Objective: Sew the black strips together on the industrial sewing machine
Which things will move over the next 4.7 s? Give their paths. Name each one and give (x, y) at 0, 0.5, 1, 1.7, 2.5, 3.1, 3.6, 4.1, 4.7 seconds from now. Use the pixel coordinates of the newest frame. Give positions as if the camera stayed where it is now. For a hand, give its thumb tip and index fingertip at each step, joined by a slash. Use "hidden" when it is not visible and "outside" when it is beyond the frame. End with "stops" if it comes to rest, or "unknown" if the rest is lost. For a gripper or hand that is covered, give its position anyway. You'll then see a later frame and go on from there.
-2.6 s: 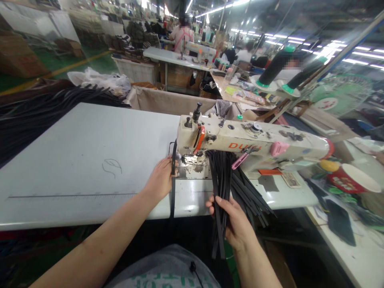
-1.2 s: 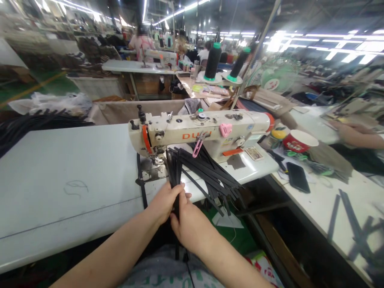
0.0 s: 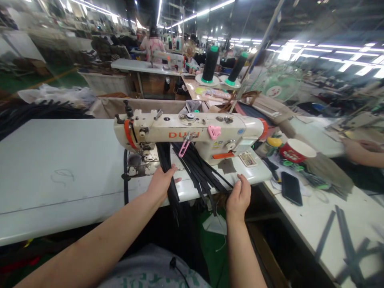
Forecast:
bundle of long black strips: (170, 181) (180, 172) (170, 181) (160, 196) (148, 208) (139, 217) (135, 220) (151, 211) (153, 215)
loose pile of black strips: (199, 169) (193, 167) stops
left hand: (178, 167)/(174, 164) (185, 154)/(182, 152) (179, 164)/(176, 161) (172, 182)/(170, 180) (162, 192)/(162, 189) (154, 199)/(156, 196) (143, 213)/(152, 198) (163, 201)/(163, 198) (168, 177)/(166, 181)
right hand: (237, 182)/(235, 173) (200, 185)/(204, 171) (195, 215)/(188, 217) (183, 200)/(178, 202) (199, 193)/(200, 190) (197, 159)/(201, 160) (196, 171)/(197, 174) (131, 232)/(135, 238) (149, 220)/(143, 224)

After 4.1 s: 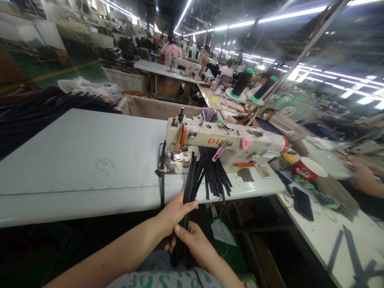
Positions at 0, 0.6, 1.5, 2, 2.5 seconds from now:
bundle of long black strips: (188, 208) (192, 212) (191, 208) (186, 204) (187, 200)
left hand: (199, 201)/(196, 198) (203, 179)/(197, 183) (156, 153)/(159, 151) unknown
right hand: (177, 224)/(173, 231) (192, 216)/(183, 219) (184, 209)/(184, 215) (176, 203)/(179, 207) (176, 198)/(179, 206)

